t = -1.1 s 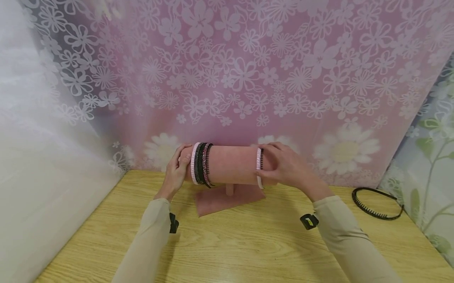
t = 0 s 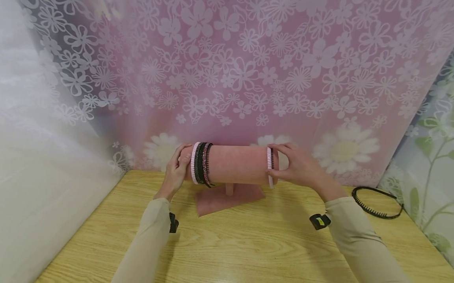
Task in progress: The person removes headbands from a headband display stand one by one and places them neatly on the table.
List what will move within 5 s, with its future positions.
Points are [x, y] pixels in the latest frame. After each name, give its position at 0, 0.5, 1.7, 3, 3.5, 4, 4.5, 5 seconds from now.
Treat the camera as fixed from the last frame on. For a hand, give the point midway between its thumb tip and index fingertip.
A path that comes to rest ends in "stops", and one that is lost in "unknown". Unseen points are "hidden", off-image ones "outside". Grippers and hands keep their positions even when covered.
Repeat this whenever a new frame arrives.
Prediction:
light pink toothed headband: [270, 166] [273, 165] [275, 163] [290, 166] [300, 171] [308, 179] [315, 189] [323, 195]
right hand: [272, 160] [274, 159] [280, 169] [297, 178] [305, 185] [313, 193] [320, 203] [326, 208]

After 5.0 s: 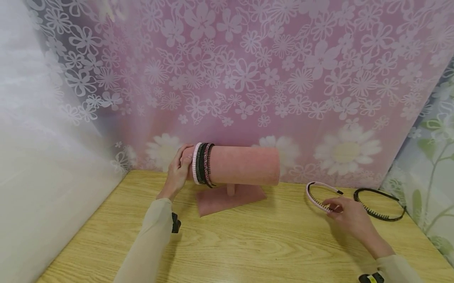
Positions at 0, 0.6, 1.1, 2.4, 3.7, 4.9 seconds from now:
light pink toothed headband: [324, 197] [332, 201] stops
right hand: [328, 210] [334, 213] [335, 214] [321, 188] [287, 160] [251, 153]

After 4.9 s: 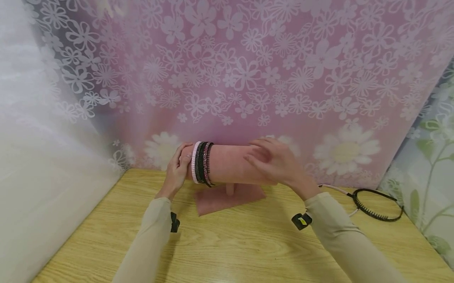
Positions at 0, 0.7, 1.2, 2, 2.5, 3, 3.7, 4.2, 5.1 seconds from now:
black headband with pink beads: [207, 164] [207, 164] [207, 164] [207, 164] [207, 164] [208, 164] [213, 164] [214, 165] [223, 164]
right hand: [251, 152] [231, 149] [222, 148] [215, 150] [211, 151] [212, 152] [217, 153] [217, 154] [226, 155]

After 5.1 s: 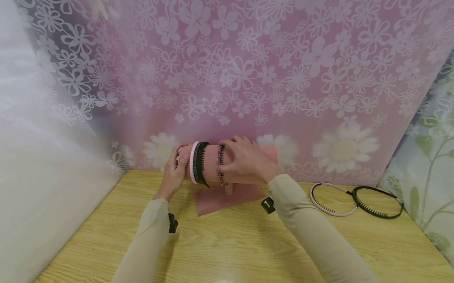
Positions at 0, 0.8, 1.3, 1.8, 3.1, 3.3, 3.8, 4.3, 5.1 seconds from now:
black headband with pink beads: [221, 164] [230, 165] [234, 166] [240, 165] [256, 166] [258, 165] [262, 166] [265, 166] [271, 165]
right hand: [224, 156] [232, 156] [237, 157] [243, 158] [258, 158] [260, 158] [265, 159] [268, 159] [273, 160]

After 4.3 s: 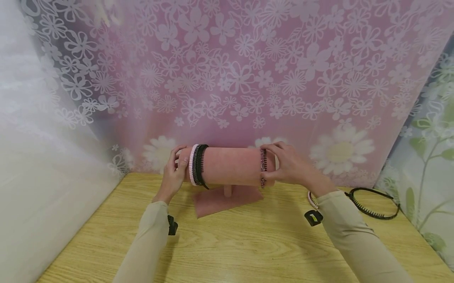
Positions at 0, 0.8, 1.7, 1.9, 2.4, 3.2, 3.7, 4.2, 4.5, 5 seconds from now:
black headband with pink beads: [263, 167] [269, 167] [271, 168] [272, 168] [274, 166] [287, 172] [290, 181] [291, 185] [291, 187] [289, 189]
right hand: [266, 161] [271, 161] [275, 170] [278, 172] [279, 173] [294, 182] [296, 191] [296, 194] [294, 195] [291, 198]

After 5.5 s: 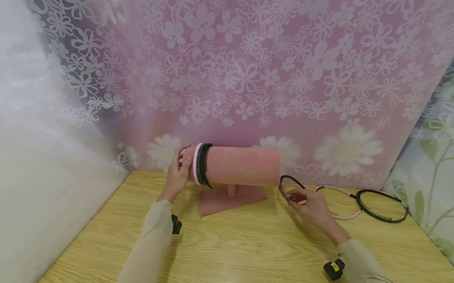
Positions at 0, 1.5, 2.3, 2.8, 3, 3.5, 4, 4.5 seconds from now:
right hand: [292, 198] [294, 183] [266, 161] [248, 160] [239, 159] [228, 157] [219, 156] [212, 155]

